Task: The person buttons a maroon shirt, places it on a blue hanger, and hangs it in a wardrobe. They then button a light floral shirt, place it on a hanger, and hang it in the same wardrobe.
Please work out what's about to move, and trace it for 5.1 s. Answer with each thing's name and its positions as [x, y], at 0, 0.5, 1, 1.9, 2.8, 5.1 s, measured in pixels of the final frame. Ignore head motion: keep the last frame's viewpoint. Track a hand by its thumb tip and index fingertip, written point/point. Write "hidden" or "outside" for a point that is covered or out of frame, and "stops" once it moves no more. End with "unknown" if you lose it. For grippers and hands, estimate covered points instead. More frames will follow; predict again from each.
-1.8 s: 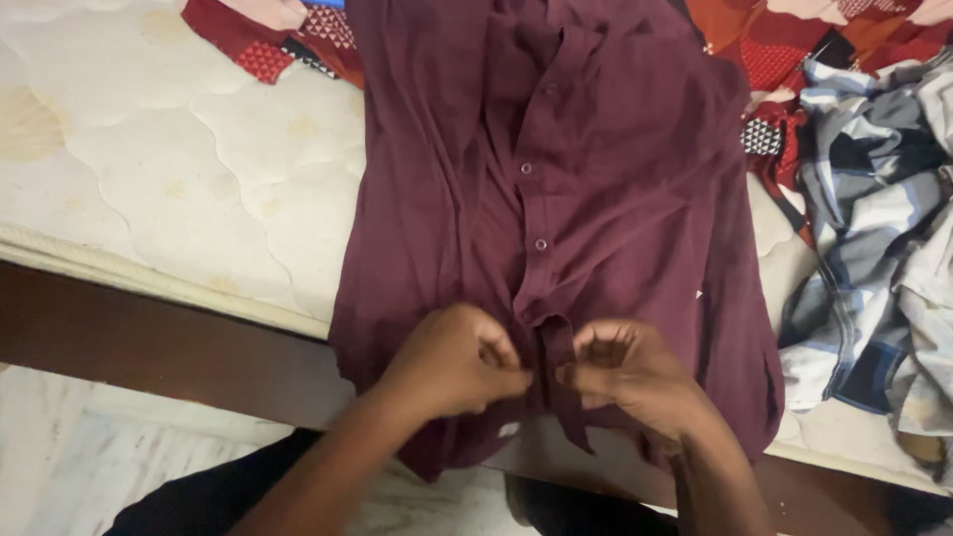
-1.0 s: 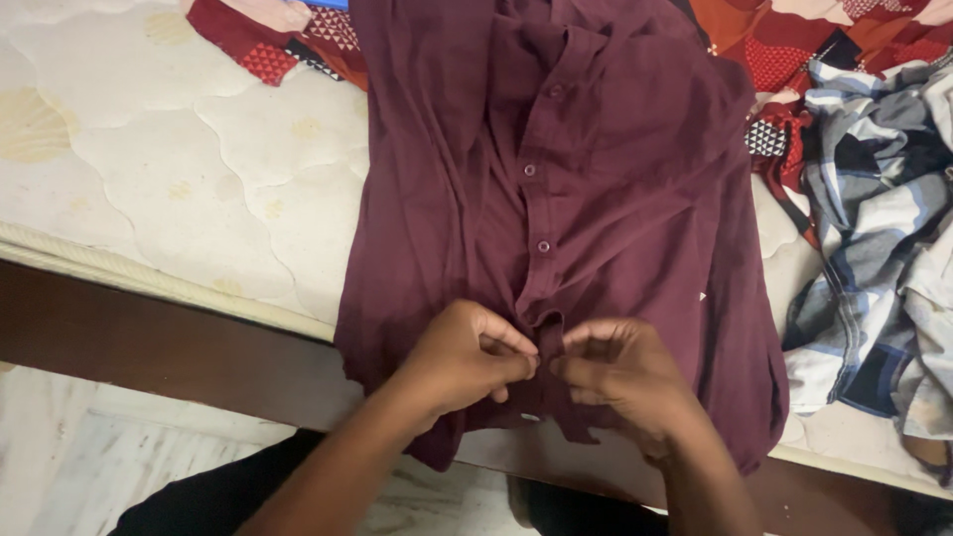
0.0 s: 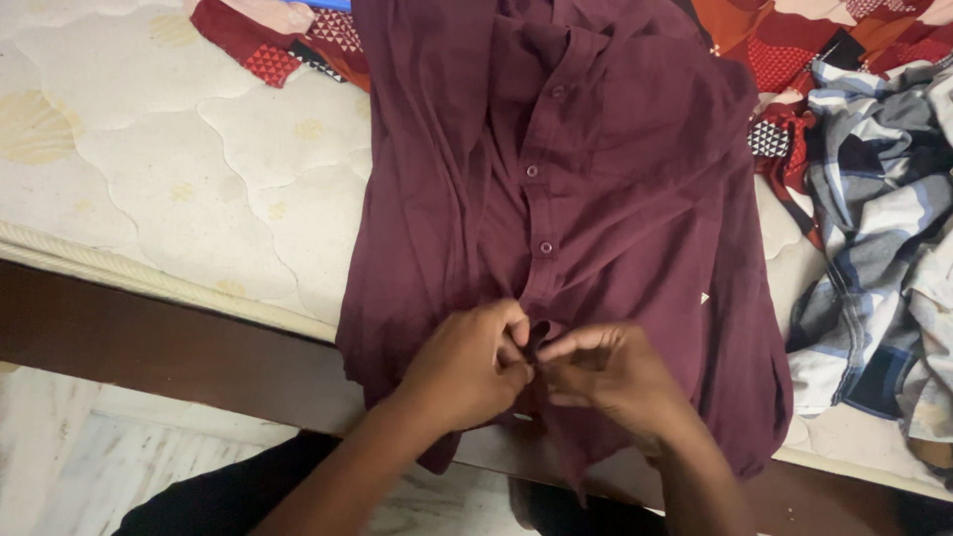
maroon button-up shirt: [557, 211] [557, 214] [554, 209] [556, 210] [555, 212] [552, 188]
left hand: [527, 372]/[523, 343] [517, 365]/[513, 338] [516, 350]/[504, 330] [518, 348]/[510, 328] [529, 361]/[504, 340] unknown
right hand: [546, 368]/[539, 361] [537, 366]/[532, 361] [529, 354]/[525, 350] [532, 367]/[536, 352] [560, 363]/[552, 351] [579, 264]/[583, 266]

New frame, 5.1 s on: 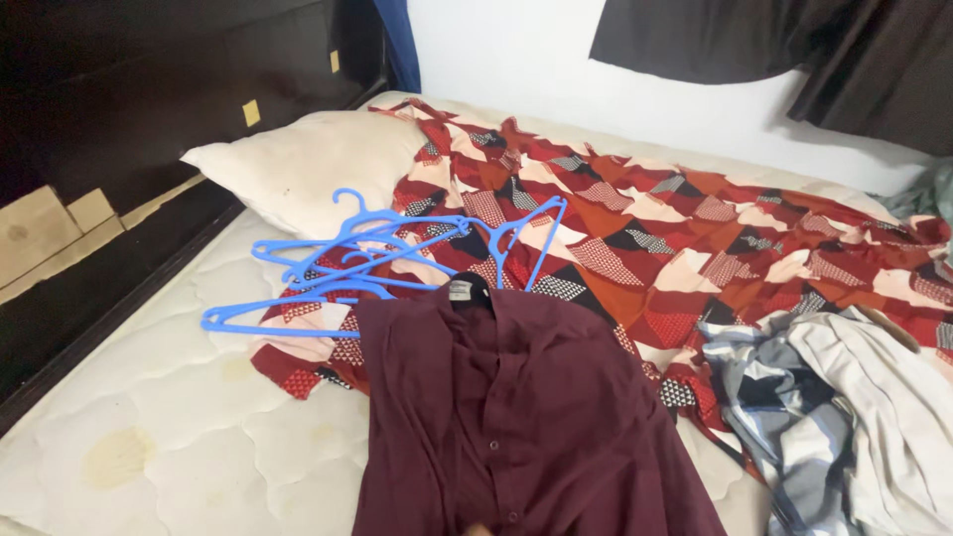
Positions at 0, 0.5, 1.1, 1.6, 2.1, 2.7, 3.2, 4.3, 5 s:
maroon button-up shirt: [521, 432] [523, 433] [491, 452] [488, 478] [439, 478] [466, 500] [476, 499] outside outside
blue plastic hanger: [320, 310] [320, 310] [320, 310] [320, 310] [320, 310] [311, 288] [364, 389] [332, 410] [370, 417]
right hand: [555, 500]/[561, 502] [579, 471]/[588, 472] [622, 498]/[639, 489] [669, 522]/[670, 505] [493, 307]/[496, 302] [451, 355]/[451, 317] [487, 509]/[498, 439] [522, 513]/[527, 477] [529, 481]/[540, 459]

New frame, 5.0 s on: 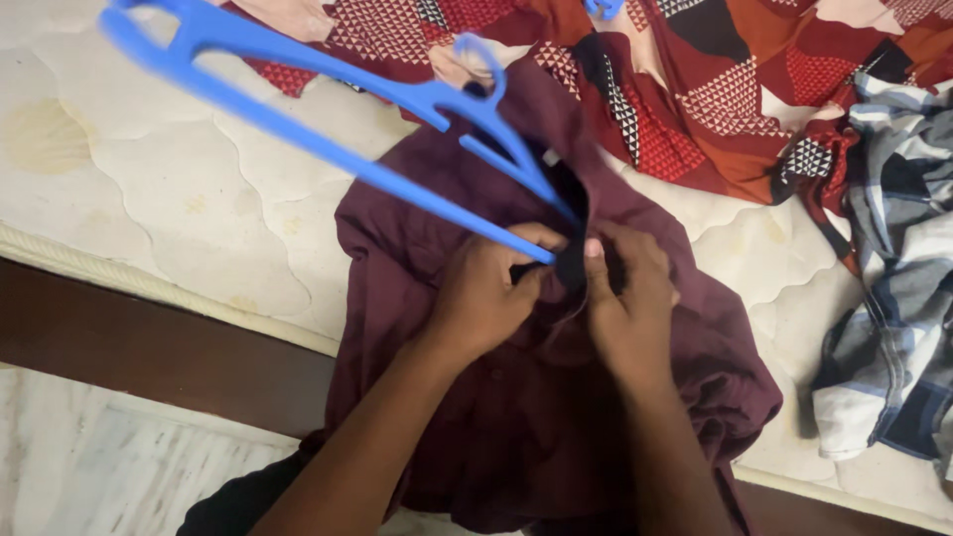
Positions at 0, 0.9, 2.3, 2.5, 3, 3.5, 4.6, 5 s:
maroon button-up shirt: [543, 328] [528, 351] [536, 329] [530, 330] [535, 329] [535, 327] [525, 316] [528, 319]
blue plastic hanger: [387, 127] [547, 180] [545, 157] [545, 157] [545, 157] [545, 157] [584, 179] [595, 175]
left hand: [544, 268]/[558, 242] [459, 218]/[462, 181] [510, 237]/[500, 206] [520, 261]/[505, 262] [523, 259]/[503, 261] [521, 243]/[514, 253] [373, 210]/[373, 150] [416, 194]/[398, 147]
right hand: [590, 243]/[609, 219] [680, 239]/[685, 254] [533, 267]/[572, 253] [539, 274]/[576, 252] [536, 264]/[578, 255] [533, 270]/[584, 250] [555, 255]/[558, 250] [550, 259]/[549, 249]

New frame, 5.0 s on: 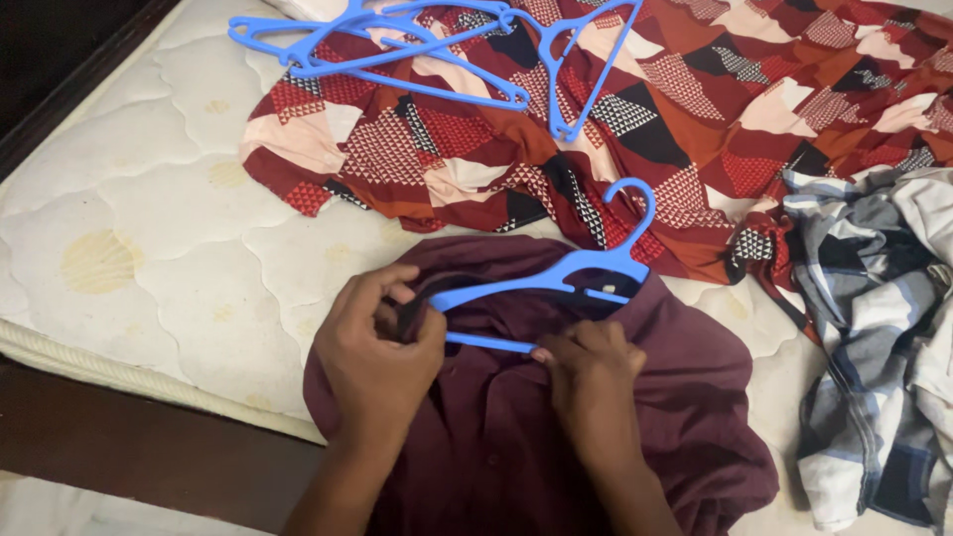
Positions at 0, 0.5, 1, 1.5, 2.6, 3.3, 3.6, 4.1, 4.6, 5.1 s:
left hand: [421, 306]/[406, 270] [438, 296]/[415, 309] [507, 340]/[485, 289] [509, 350]/[501, 324] [497, 335]/[498, 321] [513, 345]/[495, 337] [509, 348]/[496, 328] [518, 350]/[506, 348] [526, 349]/[522, 336] [529, 347]/[525, 334]
right hand: [540, 353]/[539, 343] [539, 356]/[544, 337] [601, 343]/[609, 325] [551, 384]/[576, 353] [555, 349]/[555, 333] [557, 341]/[553, 349] [537, 352]/[529, 362] [541, 352]/[540, 354] [544, 352]/[535, 349] [543, 356]/[533, 343]

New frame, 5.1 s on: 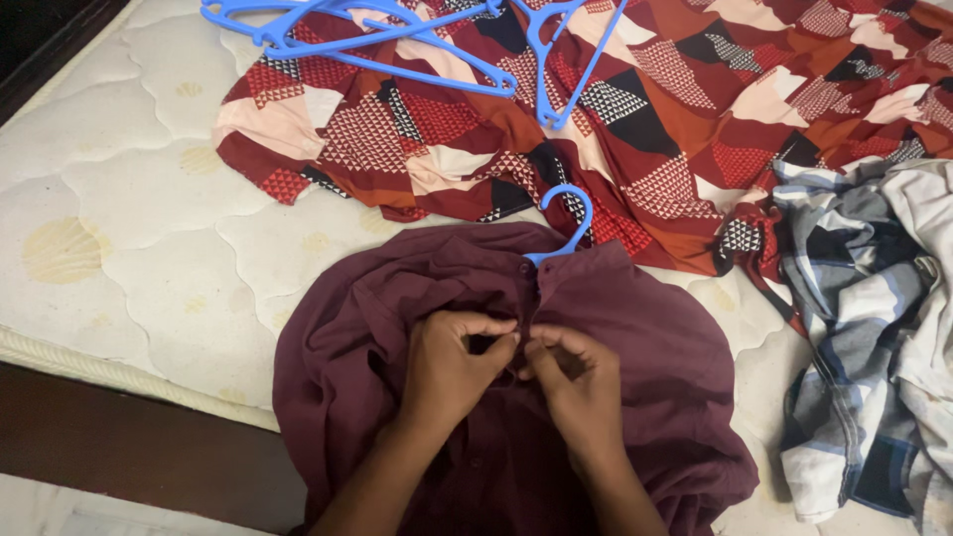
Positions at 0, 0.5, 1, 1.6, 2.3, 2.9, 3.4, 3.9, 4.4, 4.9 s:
left hand: [517, 336]/[514, 323] [514, 341]/[513, 327] [522, 330]/[518, 323] [519, 331]/[516, 322] [529, 334]/[525, 334] [522, 328]/[522, 350] [540, 400]/[504, 411] [513, 329]/[517, 283] [511, 347]/[498, 340] [508, 318]/[502, 314]
right hand: [532, 345]/[521, 332] [526, 350]/[523, 339] [529, 341]/[529, 340] [535, 338]/[530, 335] [542, 342]/[528, 336] [538, 341]/[533, 333] [546, 328]/[602, 316] [575, 334]/[590, 316] [531, 351]/[554, 343] [590, 339]/[589, 325]

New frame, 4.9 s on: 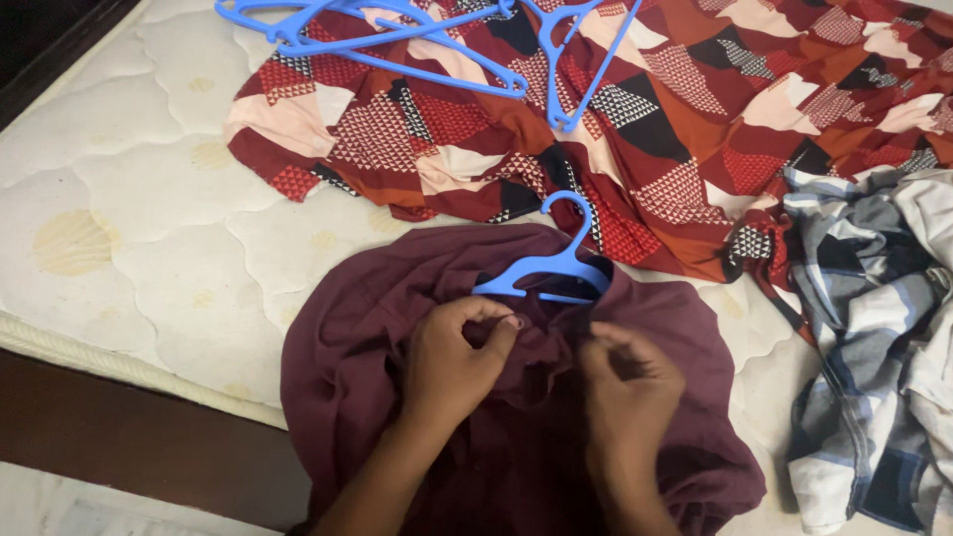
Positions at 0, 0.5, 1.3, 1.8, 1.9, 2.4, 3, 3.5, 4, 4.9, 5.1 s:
blue plastic hanger: [551, 270] [551, 270] [551, 270] [551, 270] [551, 270] [551, 270] [551, 270] [551, 270] [573, 305] hidden hidden
left hand: [510, 320]/[505, 316] [523, 327]/[523, 332] [527, 333]/[523, 333] [529, 338]/[526, 333] [530, 334]/[526, 327] [541, 331]/[528, 337] [521, 331]/[518, 336] [508, 327]/[510, 320] [420, 337]/[409, 286] unknown
right hand: [592, 342]/[591, 328] [532, 349]/[538, 349] [546, 345]/[540, 335] [538, 348]/[534, 352] [538, 349]/[536, 353] [546, 347]/[549, 344] [534, 349]/[533, 353] [569, 344]/[581, 340] [635, 353]/[642, 334] unknown

